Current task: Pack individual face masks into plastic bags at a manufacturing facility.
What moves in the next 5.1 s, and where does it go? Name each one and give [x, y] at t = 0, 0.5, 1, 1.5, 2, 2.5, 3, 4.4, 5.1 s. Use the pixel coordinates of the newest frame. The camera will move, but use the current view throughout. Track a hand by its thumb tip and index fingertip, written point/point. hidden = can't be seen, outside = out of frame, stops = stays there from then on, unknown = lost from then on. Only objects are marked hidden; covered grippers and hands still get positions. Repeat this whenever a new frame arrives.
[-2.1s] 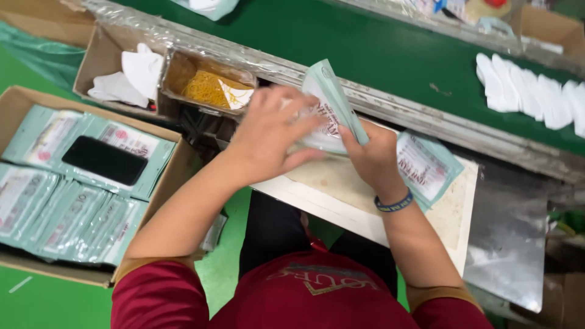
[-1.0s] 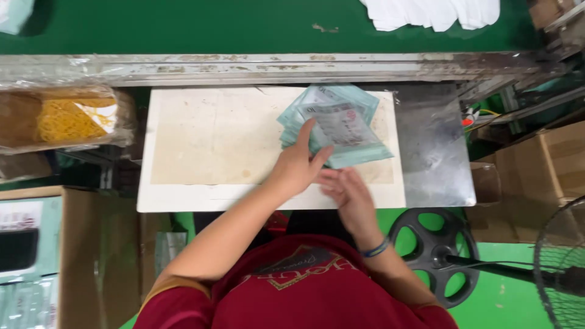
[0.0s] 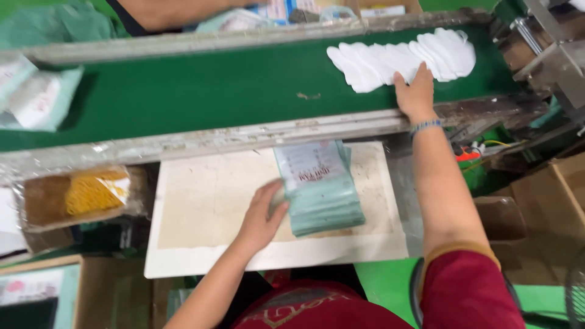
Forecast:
teal plastic mask bag: [315, 172] [315, 172] [315, 172] [315, 172] [315, 172] [315, 172] [342, 172] [261, 228] [282, 315]
bunch of white face masks: [379, 66] [295, 76] [301, 87] [230, 228] [238, 228] [185, 305] [332, 240] [275, 211] hidden
left hand: [284, 203]/[276, 181] [278, 71]/[256, 86] [302, 110]/[269, 65] [235, 248]/[216, 199] [238, 231]/[234, 213] [212, 241]/[209, 226] [334, 231]/[336, 194] [298, 214]/[305, 206] [292, 290]/[281, 255]
right hand: [395, 74]/[424, 62] [315, 89]/[327, 82] [329, 94]/[330, 81] [247, 233]/[243, 207] [252, 236]/[245, 210] [318, 194]/[315, 188] [342, 186]/[346, 186] [275, 251]/[262, 235] [329, 237]/[321, 223]

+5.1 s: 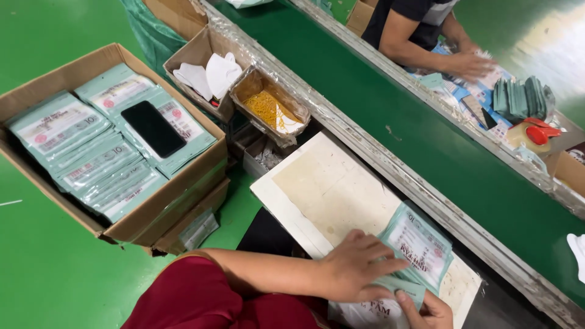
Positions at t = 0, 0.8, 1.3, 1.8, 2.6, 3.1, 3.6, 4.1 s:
teal plastic mask bag: [375, 306] [381, 312] [334, 56] [334, 56] [334, 56] [334, 56] [334, 56] hidden
bunch of white face masks: [578, 256] [578, 256] [578, 256] [567, 225] [517, 172] [513, 177] [517, 184] [342, 205]
left hand: [388, 299]/[403, 269] [388, 295]/[372, 285] [329, 112]/[323, 100] [361, 193]/[369, 189] [477, 177]/[461, 144] [481, 176]/[445, 156] [471, 194]/[481, 153] [314, 228]/[328, 184]
right hand: [401, 297]/[402, 281] [421, 315]/[420, 307] [481, 324]/[482, 312] [555, 246]/[582, 260] [466, 195]/[498, 186] [460, 192]/[483, 186] [492, 198]/[511, 193] [321, 233]/[336, 209]

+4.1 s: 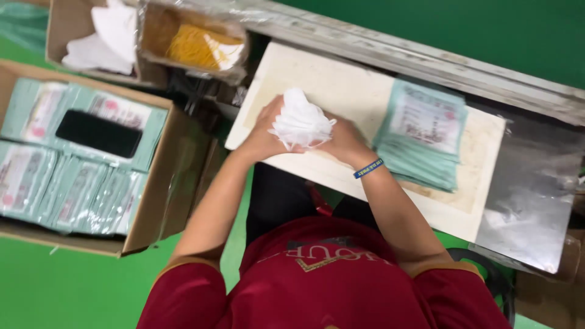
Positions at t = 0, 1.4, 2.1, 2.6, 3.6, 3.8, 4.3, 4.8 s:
teal plastic mask bag: [425, 121] [425, 121] [425, 121] [425, 121] [430, 118] [427, 115] [430, 115] [439, 145]
bunch of white face masks: [301, 121] [316, 149] [329, 161] [324, 182] [393, 201] [393, 204] [390, 202] [396, 145]
left hand: [301, 149]/[290, 96] [315, 160]/[313, 128] [313, 154]/[325, 133] [313, 170]/[312, 152] [379, 197]/[387, 184] [378, 192]/[388, 183] [382, 194]/[389, 178] [380, 147]/[391, 123]
right hand: [310, 151]/[315, 117] [327, 156]/[334, 145] [331, 163]/[328, 148] [377, 173]/[381, 145] [424, 163]/[432, 158] [418, 157]/[428, 151] [422, 143]/[413, 122] [441, 131]/[427, 124]

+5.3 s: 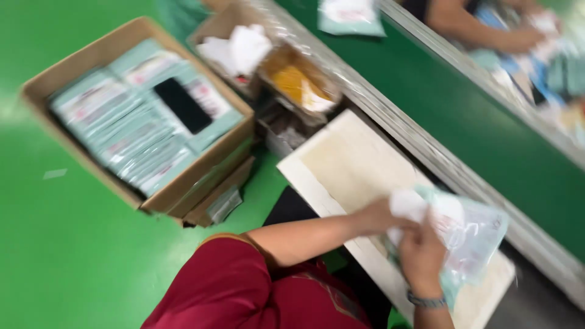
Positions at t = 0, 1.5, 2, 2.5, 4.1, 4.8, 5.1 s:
teal plastic mask bag: [462, 236] [373, 264] [375, 272] [386, 275] [417, 205] outside outside
bunch of white face masks: hidden hidden hidden [575, 195] hidden [578, 176] [544, 150]
left hand: [413, 221]/[415, 206] [404, 273]/[398, 264] [407, 277]/[405, 269] [392, 256]/[385, 254] [370, 191]/[384, 180] [364, 196]/[362, 202] [447, 154]/[442, 142]

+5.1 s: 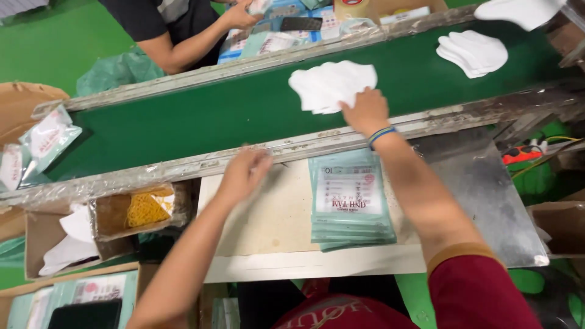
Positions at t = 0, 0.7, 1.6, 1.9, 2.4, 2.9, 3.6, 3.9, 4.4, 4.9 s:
teal plastic mask bag: [347, 192] [347, 192] [347, 192] [347, 192] [347, 192] [347, 192] [358, 198] [370, 203] [383, 223] [356, 207]
bunch of white face masks: [331, 87] [308, 118] [244, 266] [251, 266] [247, 279] [272, 273] [316, 297] [390, 291] [334, 254] [313, 247]
left hand: [268, 165]/[262, 155] [310, 132]/[292, 109] [267, 282]/[245, 239] [270, 276]/[252, 243] [257, 269]/[248, 244] [258, 298]/[242, 254] [284, 306]/[297, 276] [348, 290]/[359, 265] [312, 256]/[316, 242] [309, 239]/[307, 223]
right hand: [343, 102]/[361, 99] [327, 120]/[336, 107] [274, 289]/[261, 247] [269, 262]/[260, 241] [268, 264]/[265, 245] [271, 273]/[268, 258] [377, 238]/[378, 233] [383, 225]/[383, 217] [360, 235]/[350, 233] [331, 237]/[333, 207]

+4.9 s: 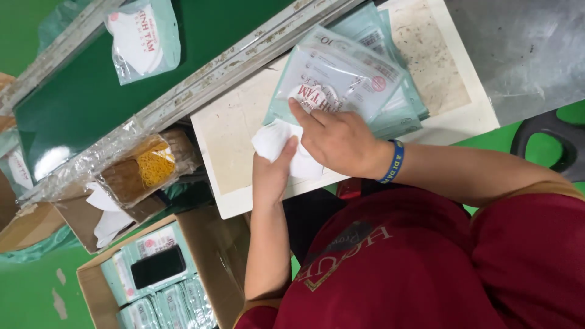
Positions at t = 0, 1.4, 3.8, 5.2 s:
teal plastic mask bag: [336, 84] [324, 196] [88, 116] [88, 116]
bunch of white face masks: hidden hidden outside [235, 35]
left hand: [291, 139]/[285, 124] [295, 196]/[278, 177] [237, 152]/[232, 146] [249, 43]/[185, 12]
right hand: [308, 129]/[295, 94] [331, 165]/[323, 158] unknown

